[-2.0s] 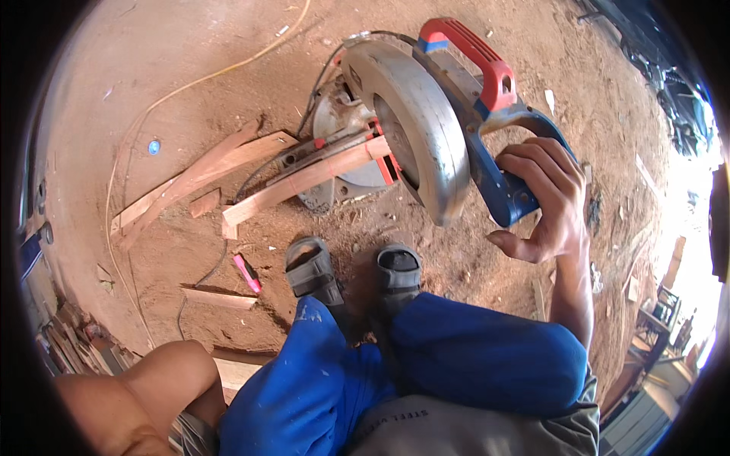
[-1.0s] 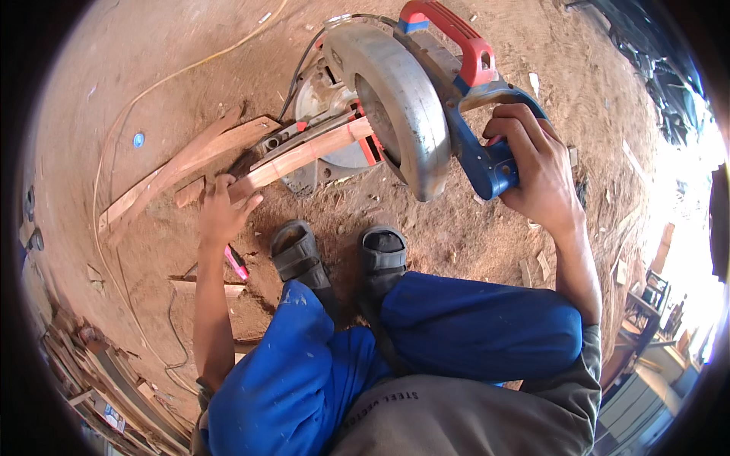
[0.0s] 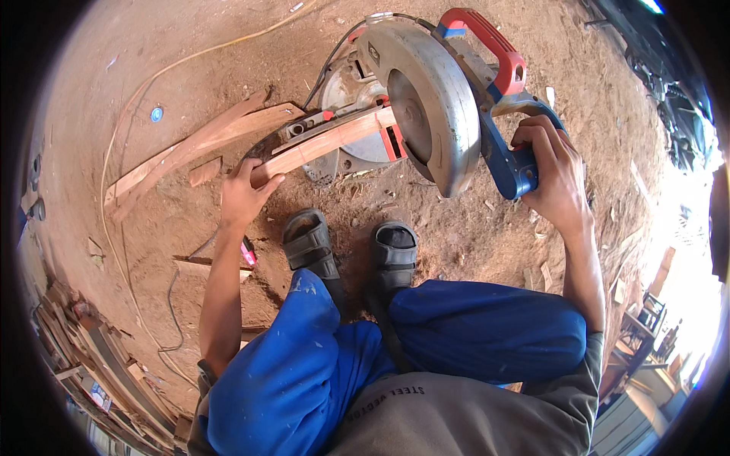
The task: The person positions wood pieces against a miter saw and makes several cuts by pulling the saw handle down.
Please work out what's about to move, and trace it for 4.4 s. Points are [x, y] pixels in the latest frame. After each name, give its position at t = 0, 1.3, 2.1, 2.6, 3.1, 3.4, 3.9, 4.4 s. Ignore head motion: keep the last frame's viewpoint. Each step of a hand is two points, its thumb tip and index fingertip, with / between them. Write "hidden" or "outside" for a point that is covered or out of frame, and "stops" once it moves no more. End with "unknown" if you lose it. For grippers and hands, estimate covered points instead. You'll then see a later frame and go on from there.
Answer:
miter saw with blue and red handles: [453, 100] [451, 102] [451, 101] [449, 101] [445, 102] [444, 104] [438, 106] [433, 107]
left hand: [282, 178]/[261, 164] [293, 172]/[273, 157] stops
right hand: [523, 171]/[522, 141] [502, 172]/[509, 156] [497, 173]/[503, 161] [491, 174]/[498, 165] [486, 175]/[495, 166] [487, 178]/[493, 166] [481, 178]/[488, 169] [479, 176]/[486, 167]

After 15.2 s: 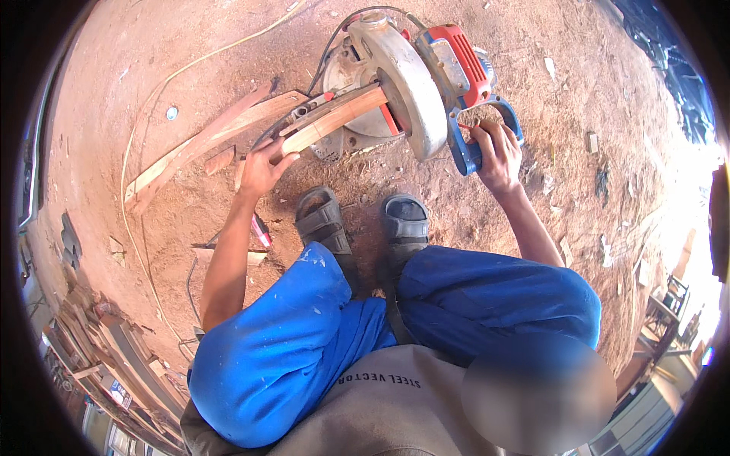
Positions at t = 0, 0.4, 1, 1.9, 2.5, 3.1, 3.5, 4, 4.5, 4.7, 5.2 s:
miter saw with blue and red handles: [420, 87] [423, 83] [421, 82] [420, 86] [421, 86] [422, 80] [429, 76] [429, 68] [429, 58] stops
long marked wooden plank: [323, 125] [322, 126] [322, 124] [322, 125] [322, 126] [327, 124] [325, 124] [319, 132] [297, 165] stops
left hand: [297, 158]/[284, 139] [298, 157]/[284, 137] [298, 156]/[284, 137] [298, 157]/[286, 137] [298, 157]/[286, 137] [299, 155]/[288, 135] [298, 156]/[286, 139] [292, 164]/[278, 144] [273, 199]/[258, 189] stops
right hand: [474, 141]/[475, 129] [476, 140]/[477, 128] [477, 139]/[476, 127] [473, 141]/[474, 128] [471, 143]/[472, 128] [478, 138]/[478, 125] [488, 148]/[482, 122] [486, 128]/[494, 101] [492, 105]/[498, 77] [493, 100]/[499, 73] [489, 92]/[493, 58]

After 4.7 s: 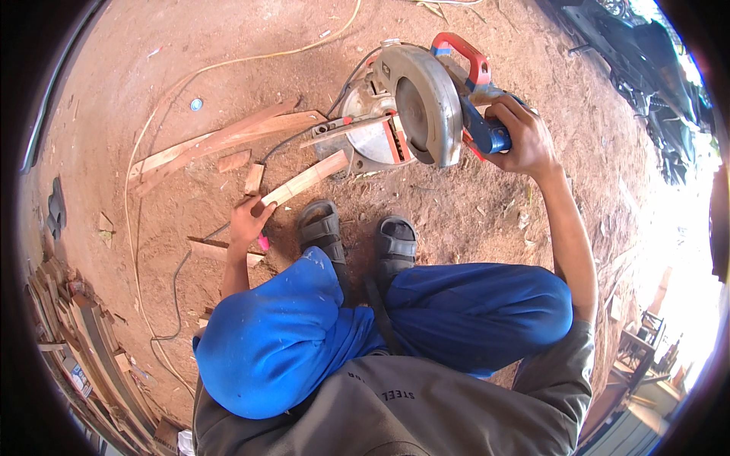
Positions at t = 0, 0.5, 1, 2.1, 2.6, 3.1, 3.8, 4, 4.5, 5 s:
left hand: [276, 206]/[263, 198] [274, 206]/[260, 196] [273, 205]/[260, 196] [285, 164]/[290, 136] [311, 152]/[320, 137] [315, 273]/[298, 271] [322, 271]/[302, 265] [324, 271]/[305, 266] stops
right hand: [486, 140]/[494, 119] [484, 133]/[491, 107] [483, 130]/[486, 97] [471, 124]/[499, 79] [508, 142]/[552, 131] [416, 139]/[413, 122] [424, 144]/[424, 128] [427, 150]/[430, 134] stops

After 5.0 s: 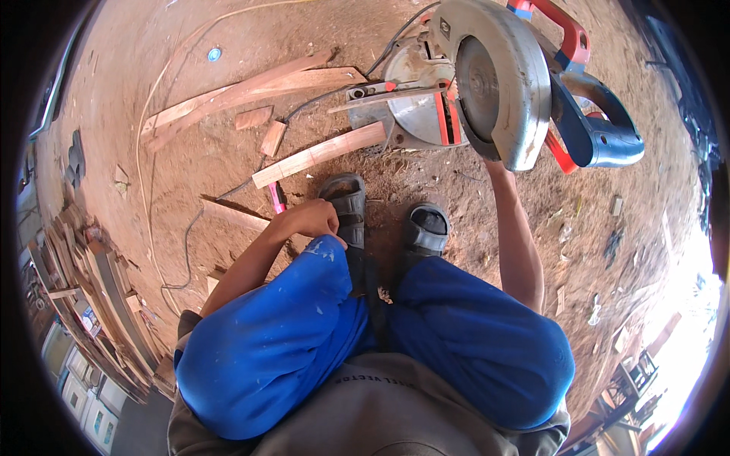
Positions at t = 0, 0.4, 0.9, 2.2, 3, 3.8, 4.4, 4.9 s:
small wooden block: hidden hidden [422, 195] [402, 201] [392, 201] [394, 194] [393, 196] [417, 184]
left hand: [344, 249]/[327, 239] [345, 246]/[328, 237] [381, 187]/[386, 182] [370, 182]/[375, 180] [363, 181]/[367, 181] [368, 173]/[373, 176] [371, 173]/[372, 176] [309, 155]/[317, 169]
right hand: [482, 130]/[496, 115] [486, 135]/[499, 118] [438, 206]/[457, 197] [421, 220]/[451, 207] [411, 218]/[433, 198] [413, 201]/[410, 187] [409, 201]/[405, 188] [434, 192]/[430, 179]

